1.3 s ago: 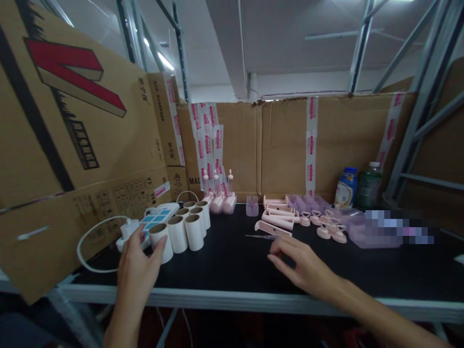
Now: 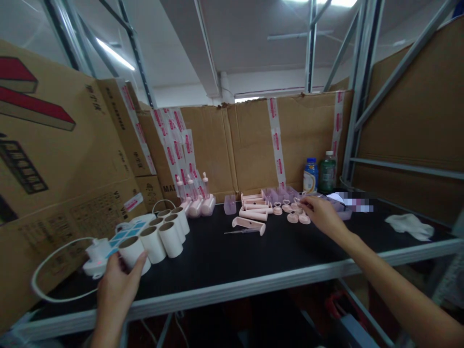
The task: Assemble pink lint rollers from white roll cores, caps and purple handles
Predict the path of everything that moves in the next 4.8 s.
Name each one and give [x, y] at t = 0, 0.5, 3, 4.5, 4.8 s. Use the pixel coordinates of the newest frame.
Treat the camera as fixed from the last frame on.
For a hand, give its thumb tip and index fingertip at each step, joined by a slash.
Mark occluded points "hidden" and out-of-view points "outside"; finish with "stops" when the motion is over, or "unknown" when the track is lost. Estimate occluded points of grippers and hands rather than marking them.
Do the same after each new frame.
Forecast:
white roll core: [135, 255] [133, 255] [86, 267] [205, 244] [205, 243]
left hand: [145, 251]/[131, 253] [145, 252]/[130, 252] [110, 254]/[78, 264] [215, 246]/[206, 236] [215, 246]/[206, 237]
right hand: [301, 206]/[300, 208] [295, 220]/[291, 215] [305, 223]/[310, 223] [252, 263]/[250, 254] [299, 229]/[299, 227]

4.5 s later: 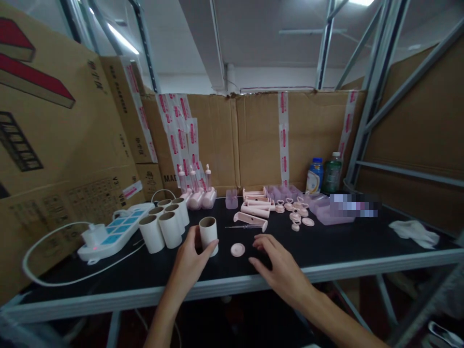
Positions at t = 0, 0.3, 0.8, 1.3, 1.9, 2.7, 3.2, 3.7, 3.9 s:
round pink end cap: [308, 221] [306, 221] [329, 236] [238, 248] stops
pink cap with hanging loop: [295, 225] [295, 225] [295, 225] [295, 225] [294, 225] [283, 237] [248, 250] stops
right hand: [255, 259]/[253, 249] [304, 228]/[303, 226] [321, 246]/[322, 237] [299, 231]/[296, 222] [296, 234]/[291, 225] [291, 251]/[286, 236] [318, 232]/[313, 228] [334, 226]/[332, 217] [337, 224]/[332, 220]

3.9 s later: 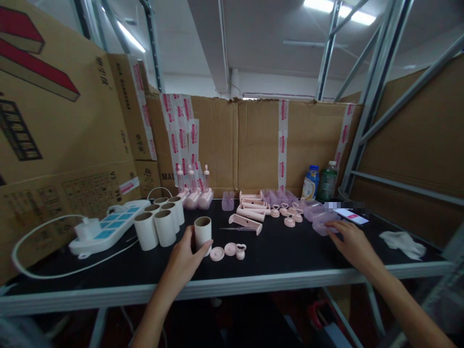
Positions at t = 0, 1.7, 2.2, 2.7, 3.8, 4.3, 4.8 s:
translucent purple roller cover: [327, 226] hidden [317, 235] stops

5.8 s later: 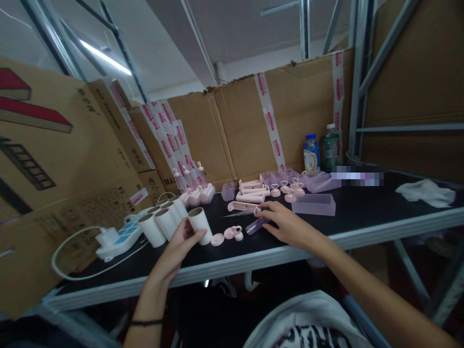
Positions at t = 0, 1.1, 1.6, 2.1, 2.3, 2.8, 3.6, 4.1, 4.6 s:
slim purple handle: [257, 225] [258, 213] [268, 197] [250, 210] [256, 223] [252, 228] [251, 228] stops
left hand: [207, 227]/[201, 216] [238, 229]/[236, 219] [236, 229]/[236, 227] [237, 229]/[235, 233] [235, 228]/[232, 233] [232, 227]/[231, 232] [231, 231]/[229, 223] [234, 235]/[226, 231] [231, 231]/[230, 225]
right hand: [265, 224]/[256, 220] [266, 220]/[258, 210] [265, 198]/[268, 194] [251, 217]/[254, 205] [255, 229]/[256, 220] [254, 233]/[250, 225] [252, 234]/[250, 227] [250, 235]/[246, 227] [250, 233]/[244, 225]

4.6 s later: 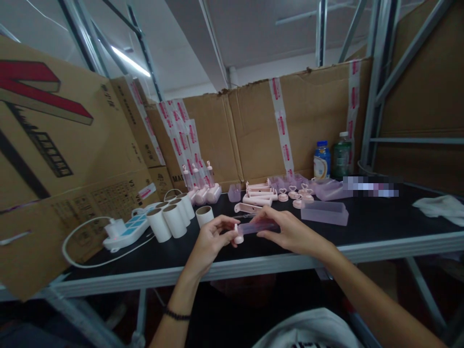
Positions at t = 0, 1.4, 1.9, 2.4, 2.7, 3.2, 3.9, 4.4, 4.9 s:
white roll core: [205, 217] [205, 217] [205, 217] [205, 217] [205, 217] [205, 217] [207, 224] [205, 224] [216, 221]
pink cap with hanging loop: [239, 234] [243, 234] [241, 232] [247, 239] stops
slim purple handle: [258, 227] [254, 229] [270, 217] [274, 223] [271, 223] [272, 221] [268, 223] [264, 227] [265, 226]
left hand: [240, 231]/[238, 225] [249, 240]/[243, 227] [248, 237]/[242, 226] [253, 247]/[253, 231] [249, 243]/[253, 223] [207, 216]/[203, 202] [211, 222]/[207, 212] [209, 221]/[203, 211] [220, 217]/[213, 208]
right hand: [259, 235]/[254, 226] [258, 234]/[250, 227] [275, 223]/[269, 216] [281, 223]/[272, 220] [280, 226]/[270, 219] [278, 225]/[269, 219] [272, 223]/[265, 218] [264, 229]/[255, 224] [262, 229]/[255, 223]

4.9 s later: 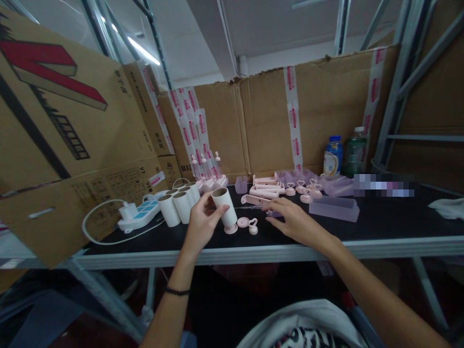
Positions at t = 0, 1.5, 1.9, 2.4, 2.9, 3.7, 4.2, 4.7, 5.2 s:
white roll core: [225, 208] [229, 213] [229, 213] [229, 214] [223, 211] [209, 205] [219, 212] [225, 219] [220, 218]
round pink end cap: [243, 222] [243, 222] [243, 222] [243, 222] [243, 222] [243, 222] [247, 238] [245, 234] [249, 226]
pink cap with hanging loop: [253, 227] [253, 227] [253, 227] [263, 221] [278, 219] stops
slim purple handle: [276, 214] [278, 211] [293, 209] stops
left hand: [229, 205]/[222, 195] [234, 212]/[227, 201] [236, 214]/[228, 204] [236, 215]/[230, 205] [220, 203]/[218, 200] [208, 197]/[209, 192] [222, 200]/[222, 195] [233, 211]/[233, 204] [227, 209]/[227, 202]
right hand: [268, 219]/[262, 213] [267, 220]/[260, 214] [259, 225]/[248, 216] [267, 218]/[260, 219] [280, 214]/[274, 214] [238, 252]/[237, 223] [248, 242]/[246, 247] [246, 241]/[245, 241] [242, 247]/[238, 249]

